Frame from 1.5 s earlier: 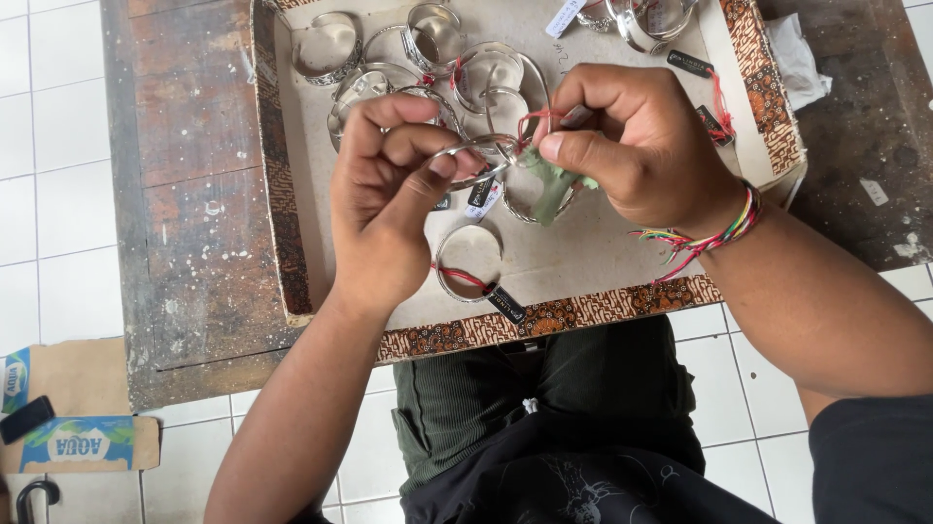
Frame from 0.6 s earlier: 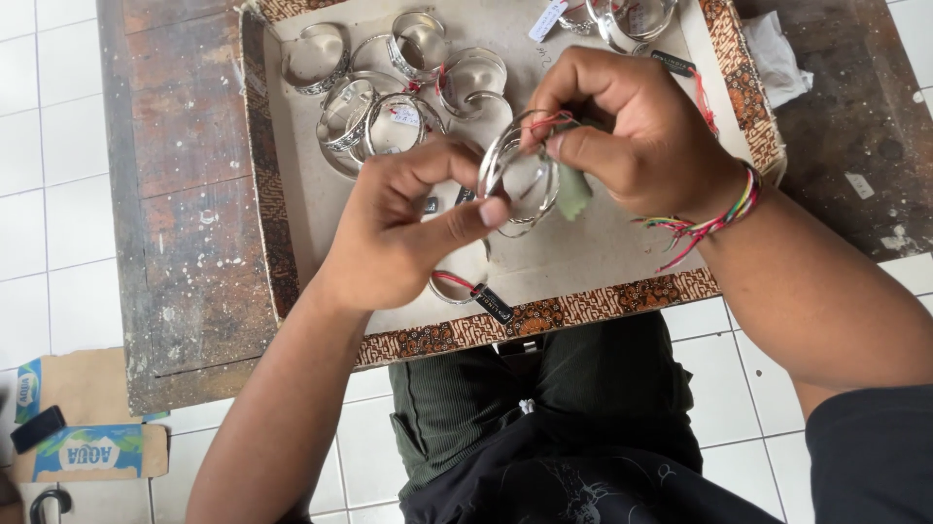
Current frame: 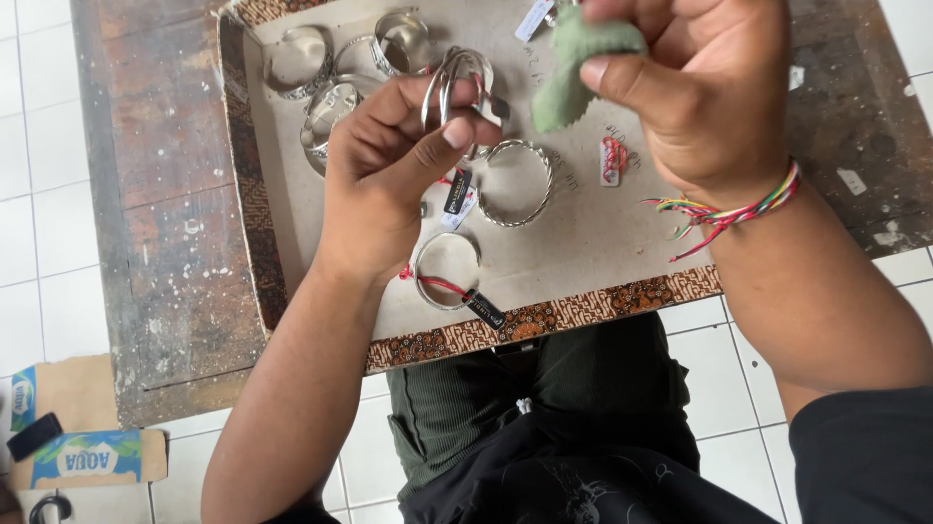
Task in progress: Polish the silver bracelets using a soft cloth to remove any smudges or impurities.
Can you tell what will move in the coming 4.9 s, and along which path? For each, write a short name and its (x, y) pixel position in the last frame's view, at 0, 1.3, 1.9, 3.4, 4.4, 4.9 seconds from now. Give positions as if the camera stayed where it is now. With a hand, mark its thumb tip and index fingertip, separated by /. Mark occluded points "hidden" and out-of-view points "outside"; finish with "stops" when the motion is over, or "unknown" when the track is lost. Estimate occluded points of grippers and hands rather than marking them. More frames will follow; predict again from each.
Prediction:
green polishing cloth: (574, 68) (505, 131) (526, 109) (551, 101) (494, 188) (490, 160)
interlocking silver bangles with tags: (459, 95) (503, 72) (516, 53) (490, 122) (461, 144) (453, 136)
left hand: (470, 129)/(465, 103) (492, 157)/(486, 172) (496, 152)/(492, 107) (438, 164)/(452, 92) (445, 117)/(437, 136) (500, 172)/(497, 137)
right hand: (583, 63)/(600, 21) (527, 138)/(516, 122) (541, 108)/(547, 108) (568, 96)/(559, 98) (503, 191)/(505, 204) (490, 180)/(503, 175)

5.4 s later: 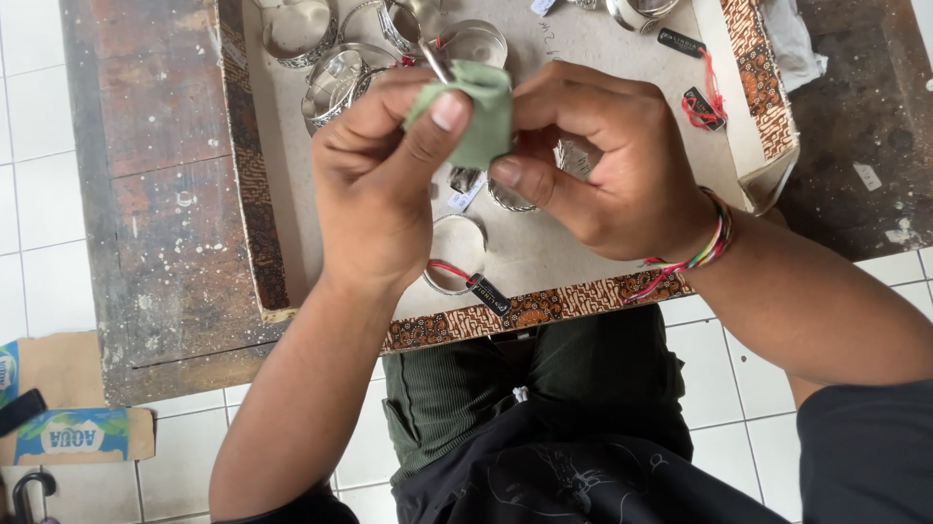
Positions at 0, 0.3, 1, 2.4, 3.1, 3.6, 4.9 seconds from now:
green polishing cloth: (474, 114) (498, 121) (464, 142) (467, 158) (482, 183) (478, 178) (511, 189)
interlocking silver bangles with tags: (455, 84) (480, 79) (494, 77) (527, 153) (538, 156) (536, 150) (529, 187)
left hand: (456, 109)/(460, 96) (506, 138)/(507, 108) (450, 123)/(463, 117) (467, 132)/(491, 132) (484, 148)/(507, 180) (484, 148)/(504, 162) (519, 161)/(499, 204)
right hand: (498, 163)/(489, 132) (504, 145)/(503, 124) (499, 153)/(490, 156) (529, 128)/(532, 96) (553, 111)/(571, 93) (551, 95)/(575, 85) (525, 149)/(524, 137)

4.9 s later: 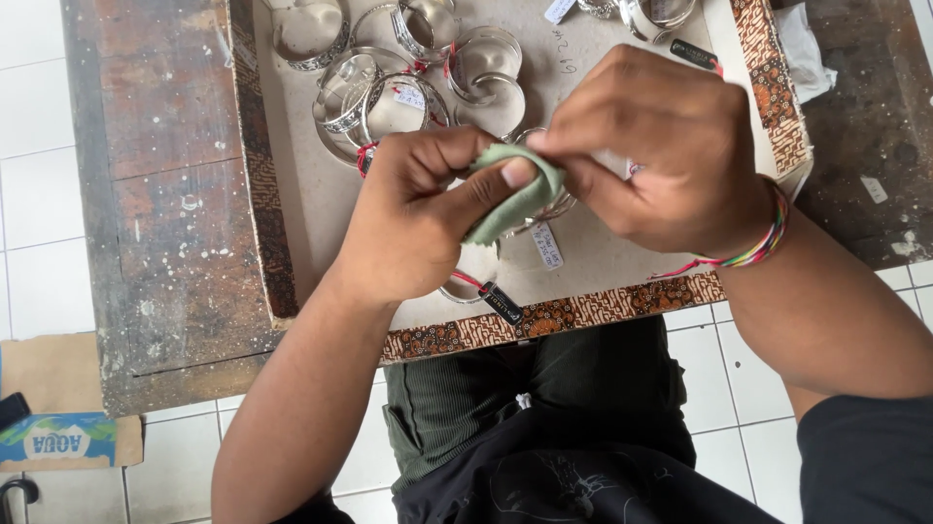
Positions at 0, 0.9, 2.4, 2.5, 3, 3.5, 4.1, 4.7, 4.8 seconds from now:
green polishing cloth: (520, 194) (514, 179) (508, 172) (503, 164) (493, 136) (514, 81) (527, 133) (525, 145) (501, 129)
interlocking silver bangles with tags: (539, 192) (534, 193) (538, 176) (539, 171) (529, 151) (536, 120) (536, 164) (543, 160) (543, 146)
left hand: (529, 166)/(508, 208) (524, 156)/(514, 192) (527, 143)/(533, 180) (516, 143)/(525, 166) (499, 100)/(453, 164) (528, 45)/(544, 87) (532, 105)/(491, 164) (536, 116)/(542, 152) (504, 101)/(522, 129)
right hand: (536, 154)/(535, 142) (521, 136)/(528, 138) (522, 121)/(529, 121) (512, 126)/(524, 112) (526, 106)/(536, 89) (558, 86)/(567, 60) (543, 104)/(540, 111) (558, 122)/(551, 105) (544, 119)/(544, 78)

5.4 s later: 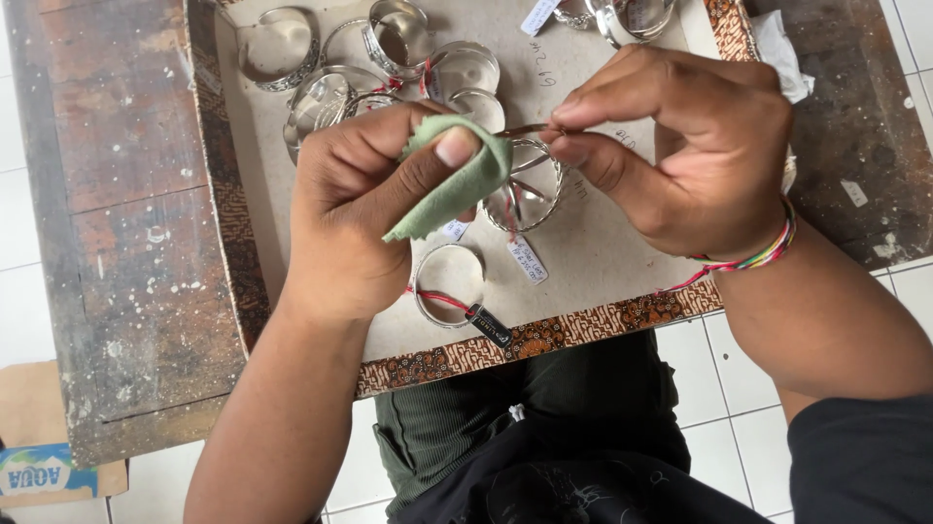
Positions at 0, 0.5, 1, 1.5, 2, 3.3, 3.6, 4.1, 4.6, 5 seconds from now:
green polishing cloth: (461, 175) (495, 189) (498, 182) (496, 169) (447, 153) (490, 155) (517, 168) (492, 156) (477, 147) (445, 129)
interlocking silver bangles with tags: (525, 167) (531, 176) (526, 199) (527, 182) (511, 141) (522, 176) (525, 204) (521, 183) (513, 169) (498, 156)
left hand: (466, 137)/(483, 171) (502, 163)/(509, 200) (509, 148)/(458, 203) (504, 150)/(506, 191) (454, 118)/(477, 152) (498, 123)/(524, 149) (523, 138)/(481, 201) (496, 121)/(503, 183) (485, 114)/(522, 150) (442, 90)/(472, 140)
right hand: (549, 140)/(566, 120) (533, 144)/(533, 135) (531, 154)/(531, 148) (518, 142)/(523, 121) (546, 107)/(542, 89) (510, 135)/(519, 104) (521, 133)/(518, 134) (508, 142)/(519, 143) (521, 131)/(512, 97) (508, 211)/(505, 164)

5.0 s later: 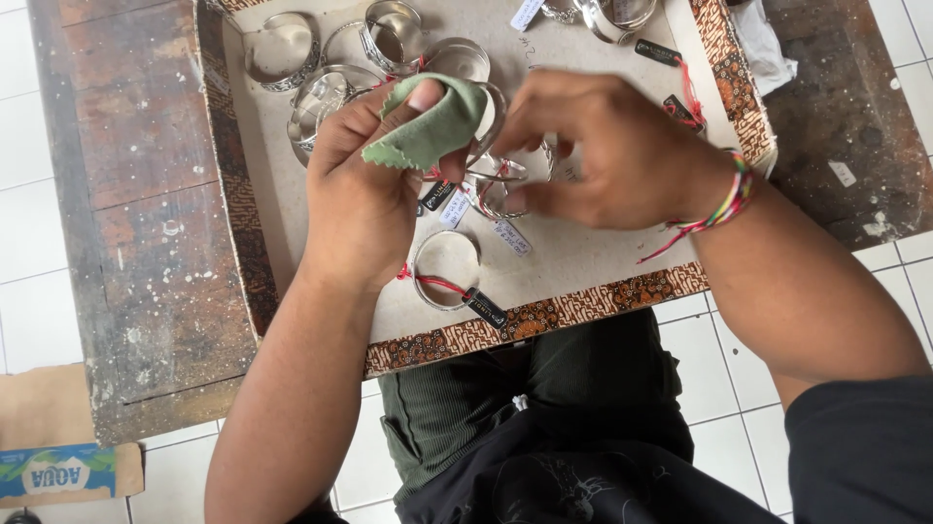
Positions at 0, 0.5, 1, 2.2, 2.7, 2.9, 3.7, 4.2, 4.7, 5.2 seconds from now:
green polishing cloth: (433, 125) (457, 144) (411, 106) (442, 131) (456, 130) (480, 131) (483, 93) (509, 78) stops
interlocking silver bangles with tags: (487, 151) (500, 141) (479, 104) (481, 97) (479, 84) (501, 72) (462, 55) (488, 48) (489, 39) (502, 47)
left hand: (428, 87)/(459, 136) (441, 108)/(486, 130) (376, 73)/(423, 122) (436, 88)/(412, 125) (451, 136)/(441, 102) (491, 140)/(460, 146) (475, 123)/(482, 118) (509, 124)/(512, 107) (477, 108)/(490, 128) (479, 108)/(478, 152)
right hand: (499, 205)/(496, 160) (477, 194)/(486, 197) (525, 146)/(526, 153) (540, 116)/(537, 110) (496, 151)/(505, 137) (509, 161)/(492, 135) (499, 146)/(495, 119) (505, 119)/(512, 130) (483, 147)/(492, 122) (478, 170)/(489, 122)

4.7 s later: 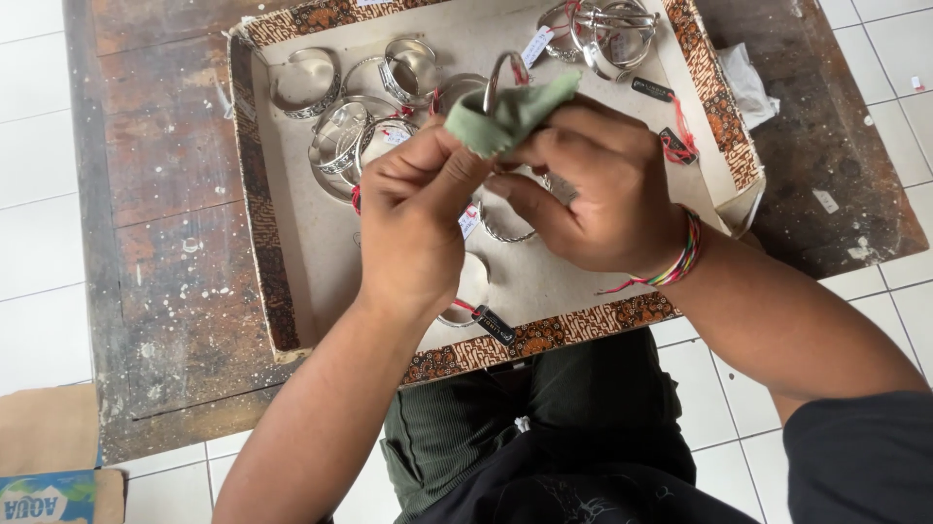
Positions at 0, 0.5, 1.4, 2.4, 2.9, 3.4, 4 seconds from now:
green polishing cloth: (507, 116) (512, 120) (519, 129) (527, 129) (518, 129) (524, 124) (526, 130)
interlocking silver bangles with tags: (500, 84) (511, 91) (515, 99) (526, 96) (521, 90) (529, 92) (525, 102)
left hand: (488, 143)/(500, 161) (490, 143)/(489, 181) (493, 140)/(497, 174) (503, 136)/(500, 171) (497, 134)/(491, 180) (498, 137)/(505, 159) (499, 143)/(506, 166)
right hand: (492, 177)/(501, 155) (488, 197)/(498, 155) (495, 186)/(487, 165) (505, 171)/(528, 183) (505, 163)/(505, 159) (494, 168)/(496, 144) (494, 172)/(493, 153)

